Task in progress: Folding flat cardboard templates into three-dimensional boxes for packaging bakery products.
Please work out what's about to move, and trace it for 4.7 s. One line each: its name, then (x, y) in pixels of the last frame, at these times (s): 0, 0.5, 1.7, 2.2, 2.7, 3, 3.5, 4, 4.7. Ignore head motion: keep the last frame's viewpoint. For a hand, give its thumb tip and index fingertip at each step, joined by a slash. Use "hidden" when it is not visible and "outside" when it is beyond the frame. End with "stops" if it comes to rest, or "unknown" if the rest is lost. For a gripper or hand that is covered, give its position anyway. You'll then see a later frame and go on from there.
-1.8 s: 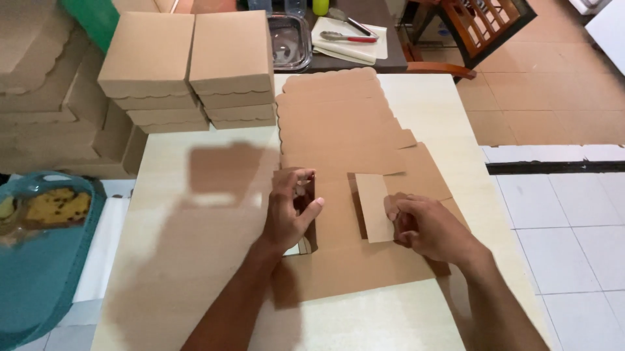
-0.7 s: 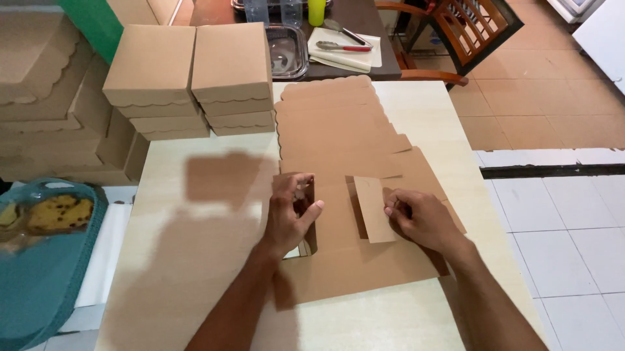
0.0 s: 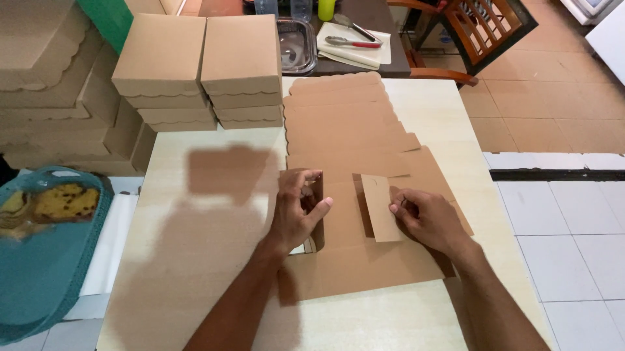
brown scalloped cardboard box template: (350, 185) (351, 185) (338, 179) (335, 180) (336, 181) (341, 181) (341, 180) (341, 180) (347, 178)
left hand: (331, 200)/(319, 172) (330, 198)/(319, 170) (330, 200)/(319, 175) (330, 200)/(320, 176) (328, 195)/(323, 175) (328, 197)/(320, 176) (322, 191)/(315, 175) (323, 191)/(316, 175) (330, 203)/(326, 181)
right hand: (396, 210)/(396, 209) (397, 211)/(397, 209) (385, 212)/(388, 199) (361, 242)/(365, 200) (366, 231)/(366, 195) (366, 232)/(367, 196) (371, 222)/(372, 189) (371, 220)/(371, 192) (398, 204)/(390, 191)

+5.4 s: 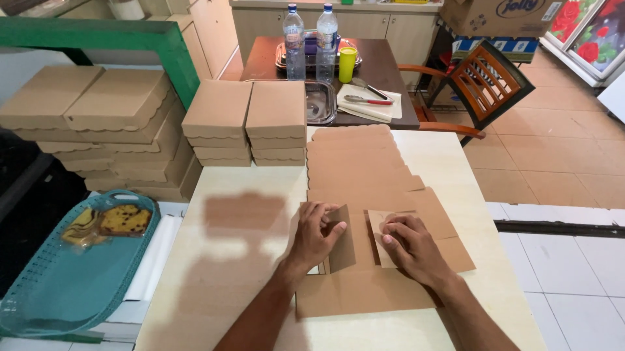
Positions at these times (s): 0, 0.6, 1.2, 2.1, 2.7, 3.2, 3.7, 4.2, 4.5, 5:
right hand: (383, 237)/(381, 232) (381, 235)/(379, 232) (382, 235)/(380, 235) (381, 236)/(379, 236) (381, 236)/(379, 235) (384, 233)/(381, 229) (390, 229)/(381, 226) (390, 230)/(382, 227) (389, 231)/(381, 228) (387, 235)/(385, 219)

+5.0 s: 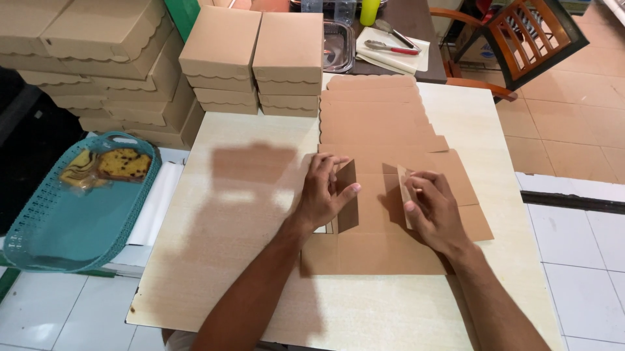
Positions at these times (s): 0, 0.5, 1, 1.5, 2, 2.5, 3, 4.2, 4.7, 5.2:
brown scalloped cardboard box template: (371, 166) (371, 166) (370, 166) (379, 164) (379, 171) (378, 165) (377, 159) (376, 161) (380, 157) (415, 165)
left hand: (359, 186)/(347, 163) (358, 187)/(346, 159) (331, 192)/(342, 154) (312, 189)/(323, 182) (364, 288)/(363, 237) (337, 217)/(331, 218) (358, 238)/(367, 235) (331, 234)/(326, 226) (315, 210)/(326, 209) (350, 195)/(340, 173)
right hand: (404, 201)/(403, 184) (402, 207)/(412, 177) (417, 211)/(417, 179) (455, 212)/(441, 191) (393, 277)/(390, 218) (437, 246)/(425, 231) (415, 230)/(402, 185) (423, 233)/(422, 179) (461, 225)/(446, 212) (446, 236)/(438, 230)

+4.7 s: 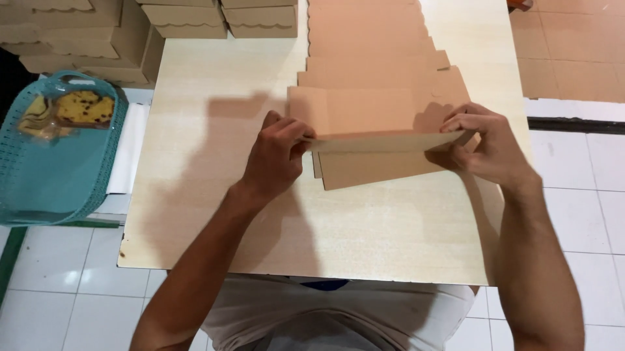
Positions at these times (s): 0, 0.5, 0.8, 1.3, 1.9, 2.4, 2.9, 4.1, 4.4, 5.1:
brown scalloped cardboard box template: (369, 76) (409, 82) (434, 75) (409, 72) (382, 76) (374, 75) (372, 73) (357, 75) (364, 75) (369, 77)
left hand: (299, 143)/(310, 141) (335, 123)/(323, 98) (393, 145)/(402, 126) (382, 143)/(376, 150) (385, 139)/(387, 150) (393, 137)/(391, 148) (395, 138)/(390, 150) (293, 100)/(278, 83) (287, 93)/(276, 68) (293, 119)/(277, 102)
right hand: (458, 149)/(443, 136) (441, 161)/(432, 155) (432, 168)/(425, 156) (399, 148)/(409, 126) (391, 150)/(409, 140) (388, 145)/(393, 141) (396, 144)/(394, 153) (395, 150)/(403, 121) (395, 145)/(394, 135) (393, 156)/(394, 118)

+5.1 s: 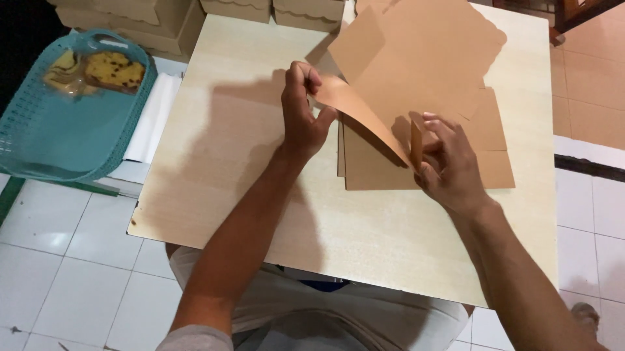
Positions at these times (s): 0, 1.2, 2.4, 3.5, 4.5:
left hand: (327, 108)/(315, 88) (340, 103)/(348, 98) (353, 114)/(352, 115) (345, 123)/(339, 124) (359, 104)/(354, 79)
right hand: (420, 160)/(428, 123) (405, 159)/(427, 119) (431, 144)/(437, 140) (432, 145)/(436, 143) (432, 164)/(453, 122)

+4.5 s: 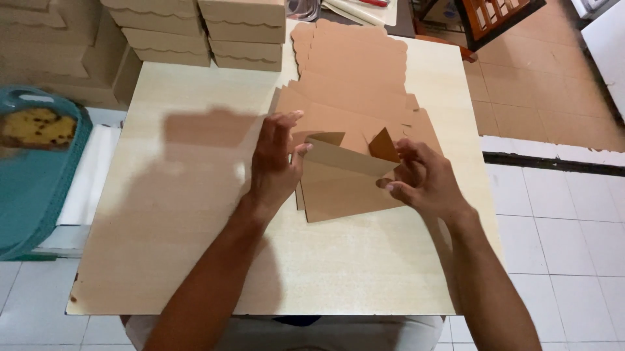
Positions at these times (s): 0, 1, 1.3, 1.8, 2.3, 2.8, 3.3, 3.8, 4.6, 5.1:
brown scalloped cardboard box template: (350, 109) (349, 100) (357, 110) (369, 128) (371, 127) (376, 128) (383, 131) stops
left hand: (309, 140)/(300, 119) (326, 145)/(317, 131) (354, 174)/(339, 161) (358, 180)/(349, 184) (345, 169)/(340, 173) (338, 168)/(341, 170) (345, 169)/(345, 170) (342, 167)/(346, 168) (348, 171)/(344, 177) (352, 174)/(346, 179)
right hand: (385, 187)/(397, 147) (403, 162)/(396, 160) (374, 183)/(369, 187) (352, 197)/(353, 197) (362, 196)/(358, 198) (363, 195)/(356, 195) (355, 193)/(354, 195) (346, 195)/(346, 197) (352, 187)/(353, 193) (357, 188)/(356, 194)

